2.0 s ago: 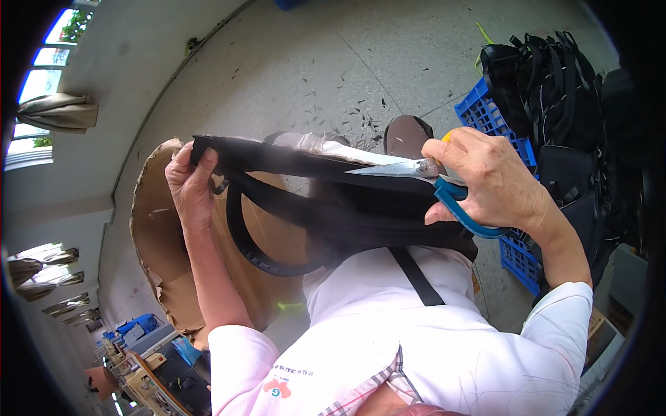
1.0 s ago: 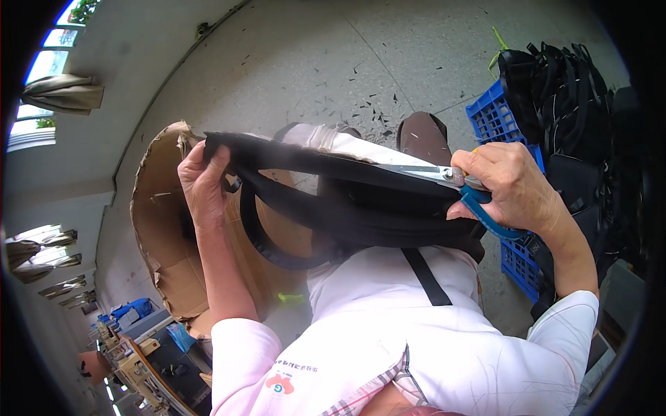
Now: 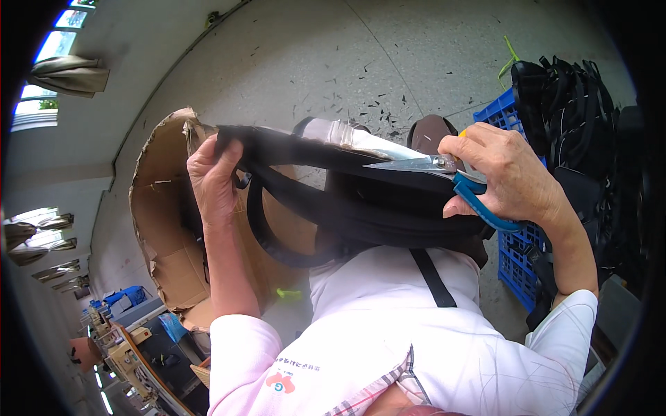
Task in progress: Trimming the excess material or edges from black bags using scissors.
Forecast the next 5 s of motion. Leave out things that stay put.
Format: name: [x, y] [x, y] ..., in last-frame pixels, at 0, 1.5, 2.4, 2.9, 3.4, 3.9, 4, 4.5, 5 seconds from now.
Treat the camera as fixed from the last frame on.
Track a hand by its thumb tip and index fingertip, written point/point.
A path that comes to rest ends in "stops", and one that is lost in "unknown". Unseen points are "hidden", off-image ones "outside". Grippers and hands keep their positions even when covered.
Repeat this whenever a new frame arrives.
scissors with blue and yellow handles: [444, 165] [429, 168] [412, 150] [407, 145] [406, 143] [420, 133] [413, 131] [404, 125] [406, 103]
black bag with white lining: hidden [344, 188] [342, 187] [341, 186] [344, 179] [348, 169] [347, 170] [345, 169] [353, 166]
right hand: [442, 223]/[452, 157] [423, 202]/[437, 154] [409, 185]/[415, 132] [406, 183]/[411, 130] [401, 179]/[406, 132] [407, 192]/[417, 117] [403, 192]/[412, 116] [394, 169]/[406, 121] [400, 164]/[411, 96]

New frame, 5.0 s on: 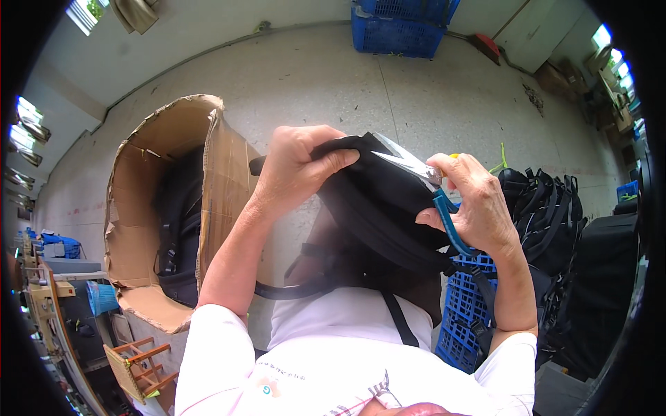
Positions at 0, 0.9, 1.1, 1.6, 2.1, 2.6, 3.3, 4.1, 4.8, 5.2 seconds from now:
scissors with blue and yellow handles: [432, 177] [433, 177] [437, 176] [450, 169] [454, 168] [440, 166] [433, 270] [480, 238] [506, 286] [491, 354]
black bag with white lining: [380, 208] [382, 212] [382, 210] [393, 212] [396, 210] [386, 209] [306, 250] [151, 203] hidden hidden
left hand: [356, 159]/[350, 151] [367, 163]/[361, 156] [372, 163]/[365, 155] [386, 168]/[383, 161] [383, 165]/[379, 157] [377, 160]/[369, 155] [208, 253]/[208, 240] unknown
right hand: [413, 217]/[436, 173] [421, 209]/[439, 172] [420, 206]/[444, 174] [442, 203]/[456, 163] [441, 202]/[454, 164] [427, 202]/[440, 160] [418, 303]/[421, 265] [472, 235]/[468, 219] [494, 282]/[504, 279] [485, 362]/[502, 351]

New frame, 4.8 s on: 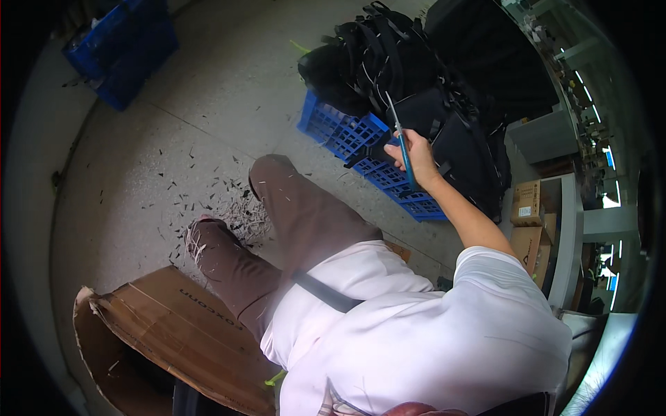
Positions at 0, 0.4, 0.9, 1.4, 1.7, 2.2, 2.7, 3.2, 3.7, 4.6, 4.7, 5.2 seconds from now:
scissors with blue and yellow handles: [402, 140] [456, 186] [468, 190] [301, 200] [265, 340] [271, 341] [320, 203] [325, 122] [366, 231] [348, 152] stops
black bag with zipper and loop handle: [466, 156] [466, 156] [466, 156] [337, 142] [301, 228] [293, 236] [104, 169] [206, 194] [207, 210] [213, 231] [211, 233] [212, 239]
left hand: [108, 334]/[93, 347] [224, 287]/[198, 271] [244, 194]/[234, 186] [153, 134]/[208, 129] [137, 232]/[113, 212] [302, 210]/[297, 176] unknown
right hand: [388, 150]/[394, 137] [459, 195]/[461, 175] [471, 194]/[473, 179] [319, 199]/[313, 168] [273, 334]/[268, 324] [279, 335]/[271, 331] [315, 203]/[317, 158] [318, 147]/[315, 96] [373, 250]/[354, 215] [360, 198]/[343, 150] [358, 198]/[344, 152] [362, 207]/[340, 149]

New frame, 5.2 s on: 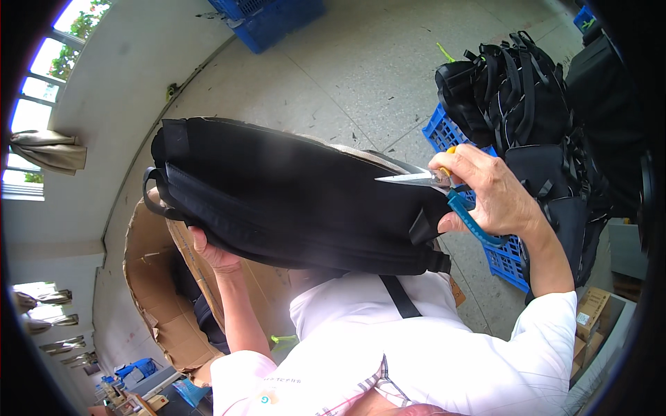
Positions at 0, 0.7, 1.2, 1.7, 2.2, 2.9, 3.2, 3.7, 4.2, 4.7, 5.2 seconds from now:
scissors with blue and yellow handles: [441, 180] [428, 175] [414, 169] [396, 158] [390, 150] [365, 143] [351, 132] [352, 107] [385, 138] [402, 99] [389, 108]
black bag with zipper and loop handle: [297, 198] [296, 201] [295, 197] [296, 193] [294, 194] [289, 193] [287, 191] [279, 178] [277, 195] [305, 195] [299, 191]
left hand: [192, 230]/[204, 199] [195, 232]/[208, 202] [195, 236]/[208, 205] [200, 238]/[212, 205] [201, 241]/[213, 207] [201, 247]/[217, 212] [201, 249]/[217, 212] [203, 240]/[212, 200] [235, 120]/[225, 93] [263, 102]/[258, 91] [239, 102]/[240, 97]
right hand: [434, 235]/[440, 172] [418, 232]/[431, 168] [405, 218]/[421, 159] [388, 205]/[402, 150] [388, 204]/[396, 140] [358, 184]/[374, 139] [349, 172]/[359, 126] [336, 149]/[330, 112] [359, 182]/[347, 139] [391, 170]/[405, 87] [380, 165]/[391, 101]

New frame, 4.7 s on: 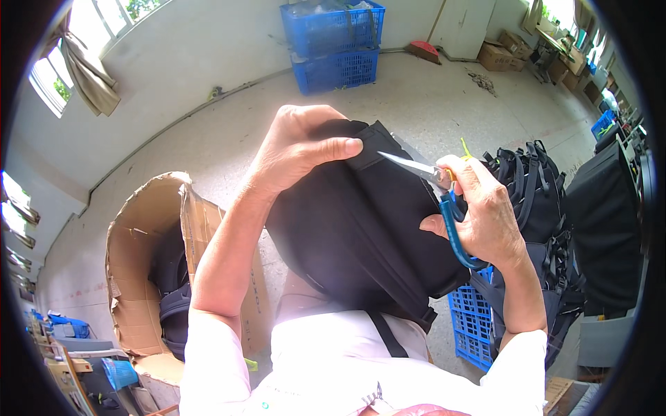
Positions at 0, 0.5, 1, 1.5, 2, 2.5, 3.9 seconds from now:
scissors with blue and yellow handles: [441, 179] [429, 183] [420, 175] [412, 177] [427, 176] [437, 172] [420, 180]
left hand: [362, 148]/[353, 138] [341, 140]/[334, 135] [343, 144]/[336, 139] [348, 152]/[341, 147] [369, 164]/[358, 156] [381, 173]/[370, 161] [363, 167]/[350, 160]
right hand: [420, 225]/[445, 171] [410, 221]/[432, 178] [402, 210]/[424, 171] [393, 210]/[418, 181] [410, 210]/[433, 176] [426, 214]/[441, 174] [407, 214]/[424, 180]

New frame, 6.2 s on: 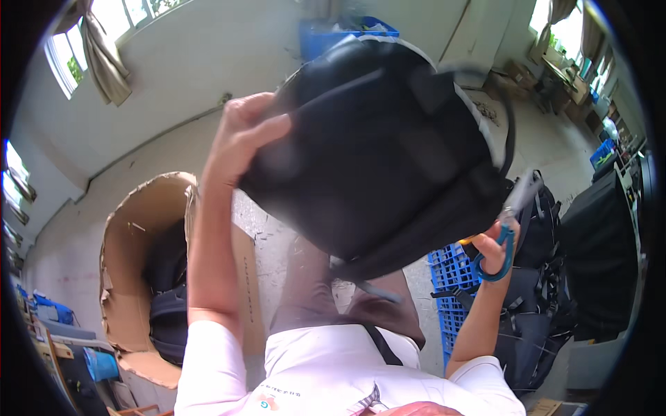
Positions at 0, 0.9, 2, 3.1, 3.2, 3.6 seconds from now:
scissors with blue and yellow handles: [507, 224] [442, 248] [437, 251] [428, 232] [432, 226] [429, 234]
black bag with zipper and loop handle: [375, 156] [357, 262] [359, 267] [345, 261] [343, 262] [337, 260]
left hand: [289, 125]/[294, 111] [340, 237]/[348, 217] [342, 246]/[351, 227] [266, 215]/[265, 207] [265, 212]/[262, 204] [261, 207]/[259, 200]
right hand: [477, 239]/[485, 199] [429, 283]/[439, 242] [427, 283]/[438, 245] [412, 256]/[416, 227] [421, 271]/[428, 221] [427, 283]/[430, 224]

